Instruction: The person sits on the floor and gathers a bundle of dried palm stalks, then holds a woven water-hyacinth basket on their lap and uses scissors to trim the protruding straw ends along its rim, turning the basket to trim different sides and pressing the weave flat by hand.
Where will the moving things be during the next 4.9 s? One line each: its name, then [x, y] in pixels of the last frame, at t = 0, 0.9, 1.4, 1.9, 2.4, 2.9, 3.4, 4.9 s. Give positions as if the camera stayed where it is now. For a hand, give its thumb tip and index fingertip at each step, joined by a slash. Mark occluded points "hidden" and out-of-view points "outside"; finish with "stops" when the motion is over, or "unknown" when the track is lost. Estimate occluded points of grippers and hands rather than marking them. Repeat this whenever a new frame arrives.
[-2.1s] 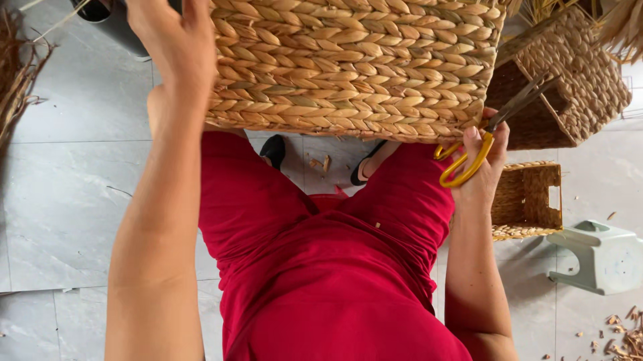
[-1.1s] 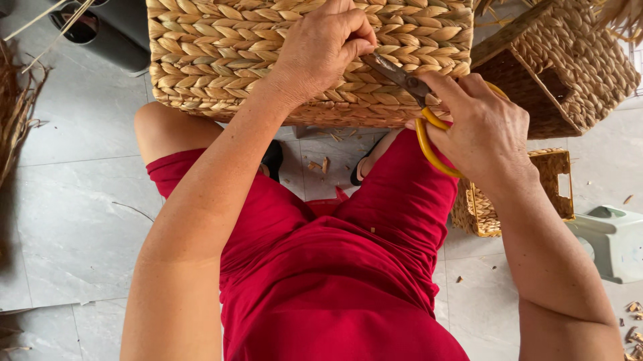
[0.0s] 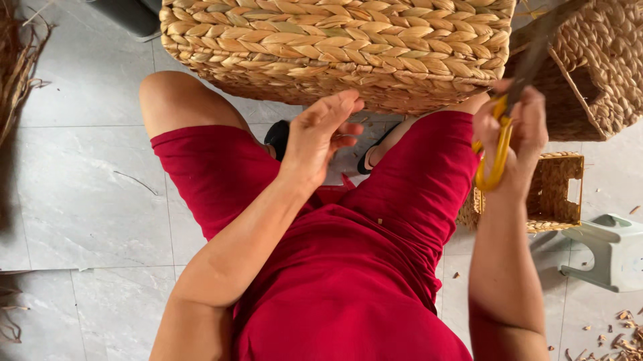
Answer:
large woven water-hyacinth basket: [337, 48] [335, 47] [340, 44] [351, 46] [343, 27] outside outside outside
yellow-handled scissors: [504, 110] [429, 130] [434, 145] [536, 77] [513, 100] [499, 78] [535, 2] [528, 37]
left hand: [345, 103]/[351, 97] [368, 99]/[369, 106] [381, 149]/[381, 150] outside [161, 45]/[150, 3] [157, 37]/outside outside [371, 100]/[387, 82]
right hand: [478, 116]/[494, 93] [424, 148]/[405, 131] [440, 165]/[416, 142] [520, 65]/[533, 54] [486, 100]/[512, 78] [464, 86]/[495, 61] [493, 21]/outside [491, 46]/[526, 18]

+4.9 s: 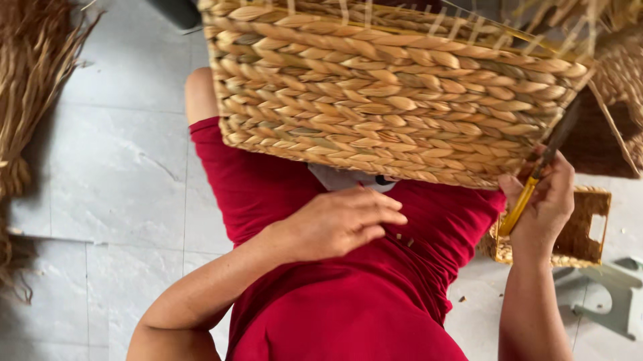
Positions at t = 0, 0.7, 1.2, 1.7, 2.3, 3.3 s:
large woven water-hyacinth basket: [387, 92] [359, 102] [345, 93] [332, 95] [333, 93] [340, 89]
yellow-handled scissors: [537, 172] [550, 201] [616, 167] [592, 157] [580, 168] [544, 157]
left hand: [377, 230]/[394, 216] [207, 136]/[192, 111] [243, 91]/[238, 71] [534, 65]/[523, 49] [512, 63]/[493, 57] [513, 83]/[503, 72]
right hand: [500, 171]/[537, 153] [511, 206]/[547, 177] [571, 206]/[617, 141] [546, 197]/[593, 129] [544, 203]/[589, 151] [525, 191]/[558, 139]

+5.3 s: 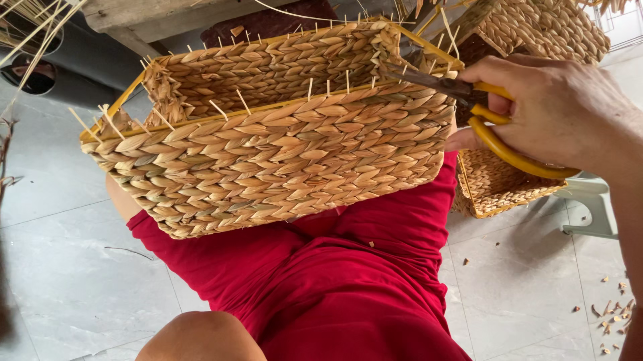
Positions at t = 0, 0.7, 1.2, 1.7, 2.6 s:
yellow-handled scissors: [472, 97] [486, 82] [432, 88] [452, 73] [438, 73]
right hand: [461, 150]/[479, 91] [462, 134]/[480, 95] [423, 145]/[428, 72] [441, 133]/[442, 62] [430, 118]/[428, 64]

